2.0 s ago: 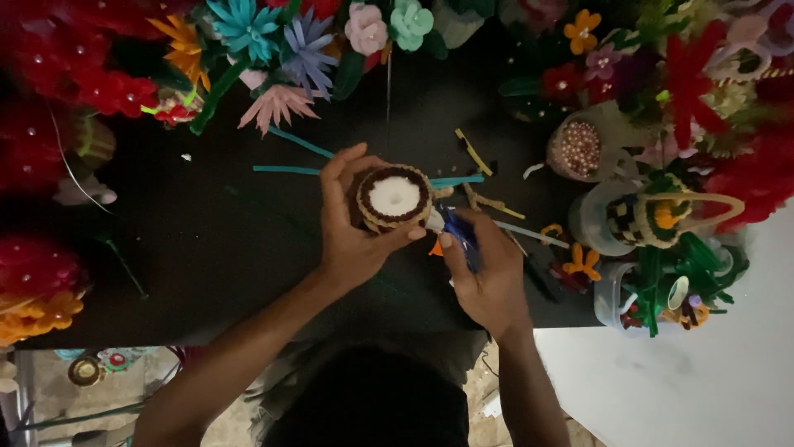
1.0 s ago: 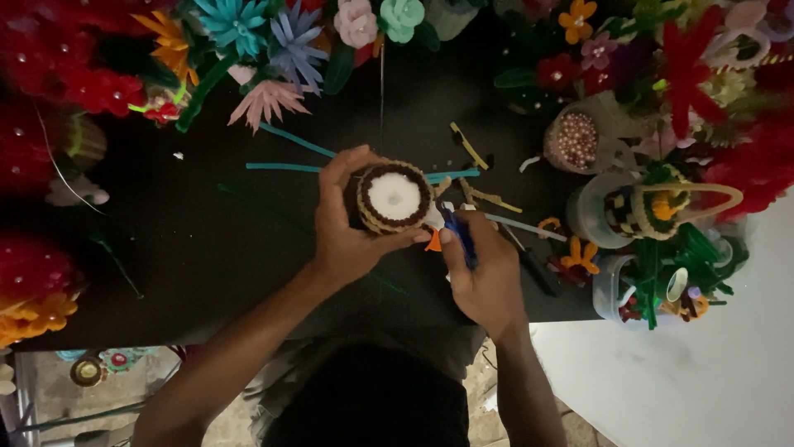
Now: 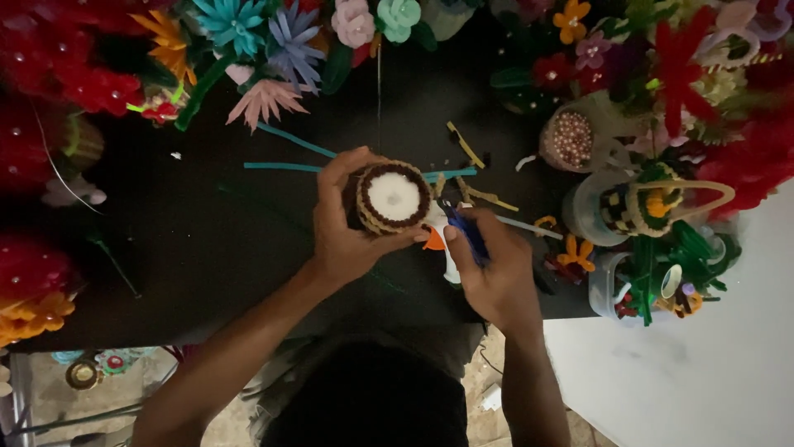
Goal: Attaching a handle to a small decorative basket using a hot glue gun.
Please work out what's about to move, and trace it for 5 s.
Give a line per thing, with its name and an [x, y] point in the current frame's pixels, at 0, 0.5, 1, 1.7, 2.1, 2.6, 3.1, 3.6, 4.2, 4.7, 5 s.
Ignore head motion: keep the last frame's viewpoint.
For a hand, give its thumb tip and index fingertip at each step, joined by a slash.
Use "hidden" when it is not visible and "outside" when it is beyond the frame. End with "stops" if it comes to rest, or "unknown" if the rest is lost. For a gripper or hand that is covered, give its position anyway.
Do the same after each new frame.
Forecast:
small checkered woven basket: [392, 197] [380, 191] [381, 199] [383, 203] [382, 206] [395, 249] [376, 203] [366, 192] [377, 203] [353, 174] [337, 175]
blue-handled cutting pliers: [463, 227] [485, 212] [500, 158] [503, 165] stops
left hand: [424, 234]/[360, 149] [414, 222]/[347, 143] [335, 164]/[379, 146] [342, 165]/[386, 152] [348, 170]/[382, 155] [384, 212]/[405, 162] [321, 179]/[374, 146] [316, 167]/[362, 135] [333, 175]/[369, 140] [367, 186]/[362, 142] [363, 192]/[349, 130]
right hand: [447, 229]/[451, 221] [475, 201]/[477, 212] [489, 160]/[530, 154] [408, 221]/[415, 195] [400, 224]/[403, 192] [388, 234]/[381, 218] [457, 316]/[457, 326] [400, 332]/[403, 315] [393, 254]/[394, 249] [365, 391]/[364, 355] [369, 387]/[373, 387]

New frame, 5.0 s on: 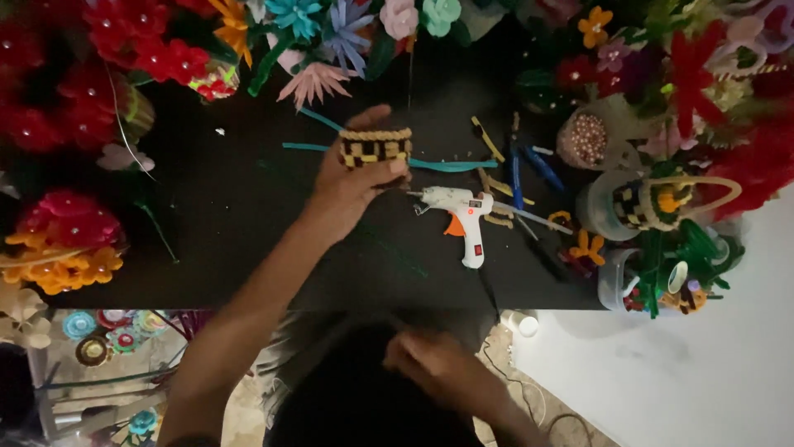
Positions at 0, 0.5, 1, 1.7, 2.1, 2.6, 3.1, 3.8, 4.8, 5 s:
small checkered woven basket: [376, 153] [310, 167] [337, 197] [354, 189] [348, 183] [376, 188] [381, 173] [400, 151] stops
white hot glue gun: [466, 211] [466, 211] [466, 211] [466, 211] [468, 209] [455, 212] [521, 228] [520, 216] [475, 216] [470, 212]
left hand: [400, 168]/[388, 113] [253, 143]/[324, 111] [289, 166]/[352, 155] [299, 154]/[385, 157] [300, 145]/[375, 148] [358, 179]/[404, 157] [325, 120]/[412, 135] [361, 116]/[421, 123] [356, 113]/[399, 116] [358, 114]/[396, 111]
right hand: [390, 358]/[393, 360] [383, 296]/[385, 298] [358, 289]/[353, 293] [432, 243]/[420, 255] [454, 237]/[494, 221] [458, 243]/[477, 230] [483, 246]/[471, 247] [504, 224]/[486, 209] [457, 224]/[457, 223] [444, 214]/[453, 208]

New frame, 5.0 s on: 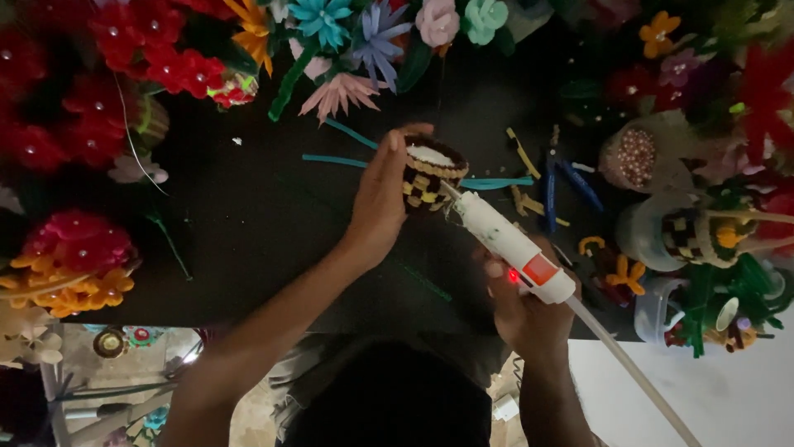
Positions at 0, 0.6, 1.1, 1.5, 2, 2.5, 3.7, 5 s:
right hand: [482, 251]/[491, 240] [483, 253]/[494, 242] [483, 256]/[501, 236] [483, 254]/[511, 232] stops

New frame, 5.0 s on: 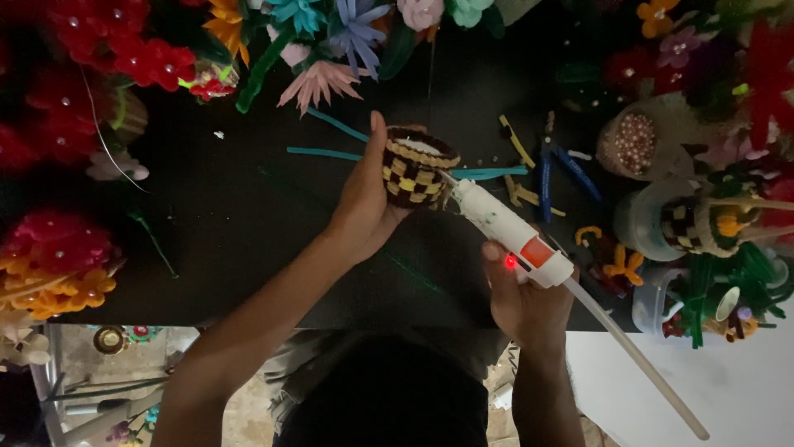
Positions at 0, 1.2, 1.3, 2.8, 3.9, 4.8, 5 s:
left hand: [370, 114]/[426, 133] [374, 111]/[438, 142] [376, 111]/[439, 142] [388, 116]/[445, 160] [388, 114]/[442, 164] [391, 117]/[453, 167] [393, 118]/[452, 168]

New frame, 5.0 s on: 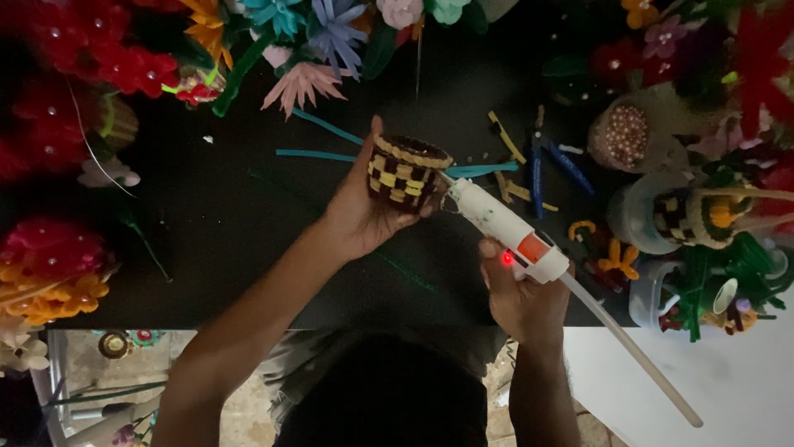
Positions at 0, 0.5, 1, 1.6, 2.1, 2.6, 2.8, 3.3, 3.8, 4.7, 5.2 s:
small checkered woven basket: [408, 174] [407, 173] [408, 174] [407, 174] [406, 174] [405, 176] [404, 176] [405, 177] [404, 177] [369, 167] [302, 178]
white hot glue gun: [506, 230] [515, 234] [510, 229] [515, 229] [516, 227] [518, 228] [520, 229] [521, 229] [521, 228] [547, 203] [453, 215]
left hand: [376, 118]/[437, 165] [377, 116]/[433, 166] [380, 115]/[435, 168] [381, 120]/[439, 169] [381, 120]/[434, 173] [380, 123]/[437, 168] [384, 130]/[435, 166] [388, 132]/[434, 171] [390, 139]/[425, 170] [337, 116]/[407, 158] [211, 124]/[330, 134]
right hand: [473, 237]/[487, 237] [475, 237]/[482, 263] [477, 238]/[482, 283] [480, 234]/[480, 265] [484, 238]/[487, 261] [486, 238]/[490, 266] [486, 231]/[487, 256] [483, 233]/[487, 259] [488, 236]/[491, 269] [532, 197]/[492, 242] [446, 205]/[450, 275]

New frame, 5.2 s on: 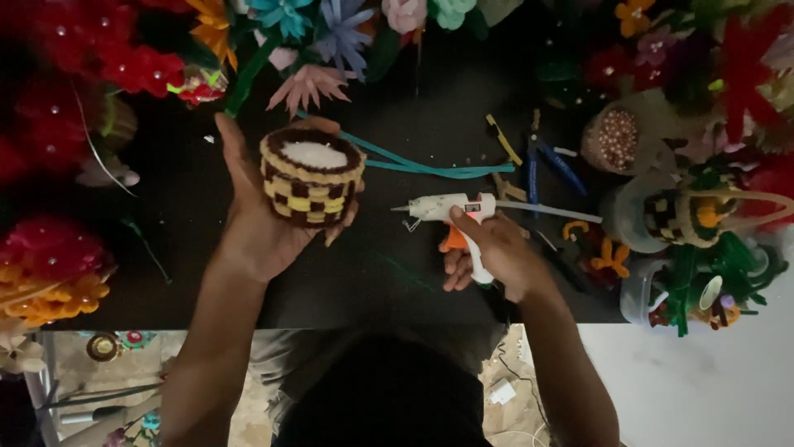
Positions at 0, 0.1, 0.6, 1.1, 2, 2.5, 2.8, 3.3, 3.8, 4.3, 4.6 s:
small checkered woven basket: [311, 178] [309, 178] [317, 181] [293, 179] [331, 183] [383, 168] stops
white hot glue gun: [459, 214] [455, 216] [448, 218] [439, 229] stops
teal pipe cleaner: [404, 161] [404, 161] [404, 161] [404, 161] [409, 131] [465, 187] [453, 206] [449, 203] stops
left hand: [224, 124]/[339, 135] [222, 130]/[337, 141] [238, 138]/[334, 146] [203, 140]/[305, 142] [272, 149]/[328, 138] [348, 133]/[372, 117] [359, 145]/[376, 122] [377, 168]/[378, 127] [385, 164]/[382, 126] [388, 170]/[382, 129] [381, 164]/[383, 132]
right hand: [447, 205]/[451, 273] [443, 209]/[446, 268] [442, 229]/[480, 260] [398, 155]/[407, 153] [412, 149]/[409, 131] [473, 204]/[472, 193] [461, 223]/[464, 214] [458, 221]/[459, 213] stops

